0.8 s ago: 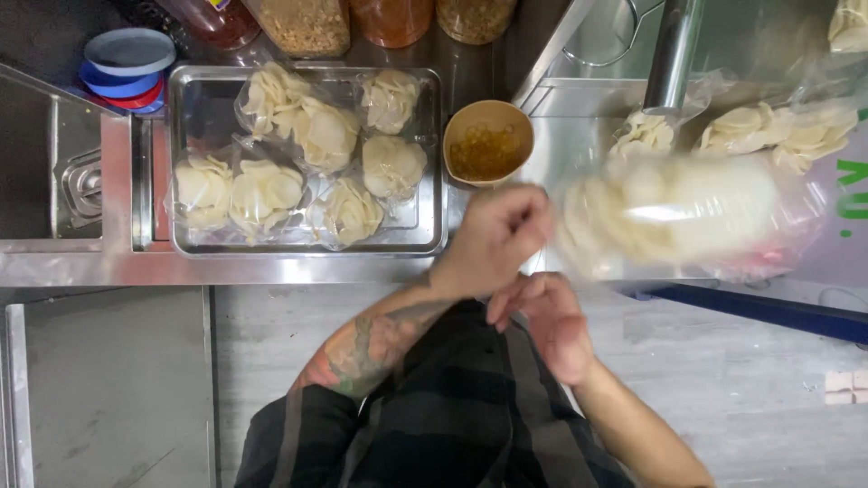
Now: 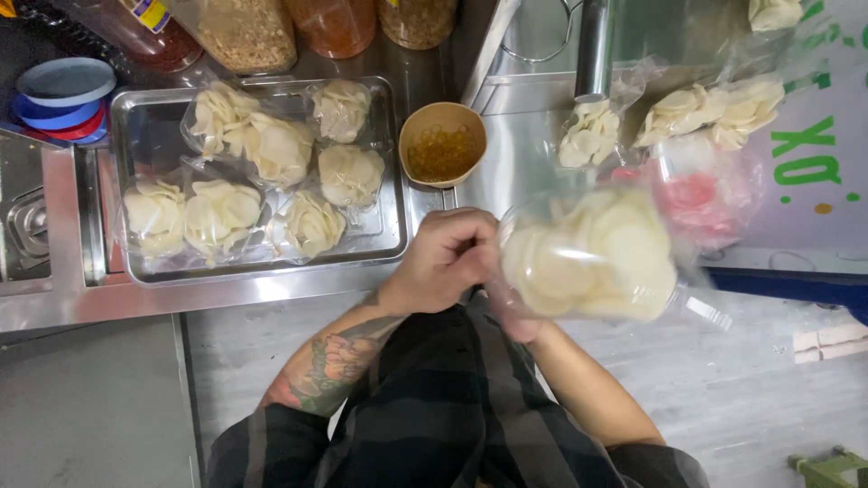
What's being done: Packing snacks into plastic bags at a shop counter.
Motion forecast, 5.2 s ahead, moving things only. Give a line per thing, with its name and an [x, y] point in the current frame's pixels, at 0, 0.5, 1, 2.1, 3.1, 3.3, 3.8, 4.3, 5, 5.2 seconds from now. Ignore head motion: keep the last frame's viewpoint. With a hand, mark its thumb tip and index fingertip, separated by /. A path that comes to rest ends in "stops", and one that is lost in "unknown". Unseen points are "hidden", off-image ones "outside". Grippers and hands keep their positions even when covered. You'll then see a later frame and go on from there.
clear plastic bag of pale chips: [590, 258] [476, 279] [454, 221] [273, 80] stops
clear plastic bag of pale chips: [590, 134] [590, 134] [590, 134] [590, 134] [581, 157] [587, 170] [573, 204] [574, 207] [572, 201] [566, 204]
left hand: [500, 248]/[484, 248] [463, 275]/[460, 252] [434, 234]/[430, 232] [237, 121]/[234, 123] [570, 190]/[561, 170] [547, 175]/[542, 175] [546, 195]/[556, 169] [532, 246]/[538, 237] [546, 254]/[541, 233] [526, 243]/[516, 170]
right hand: [477, 306]/[475, 282] [489, 270]/[480, 255] [450, 273]/[439, 245] outside/[505, 468] [588, 213]/[583, 200] [599, 225]/[601, 217] [621, 227]/[607, 219] [620, 223]/[617, 220] [618, 235]/[607, 227] [618, 238]/[608, 229]

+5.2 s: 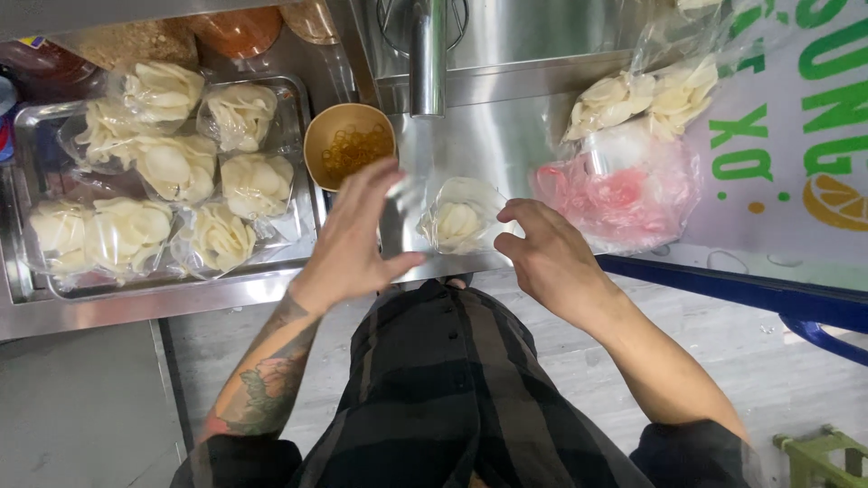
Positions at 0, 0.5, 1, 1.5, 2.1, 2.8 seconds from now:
clear plastic bag of pale chips: [457, 222] [493, 227] [524, 232] [491, 231] [505, 231] [523, 222]
left hand: [423, 262]/[406, 187] [507, 227]/[510, 191] [429, 147]/[448, 180] [410, 157]/[427, 190] [420, 155]/[448, 177] [449, 169]/[484, 170]
right hand: [517, 254]/[504, 247] [483, 258]/[463, 238] [497, 255]/[494, 240] [510, 291]/[538, 221] [503, 285]/[558, 206] [515, 252]/[525, 214]

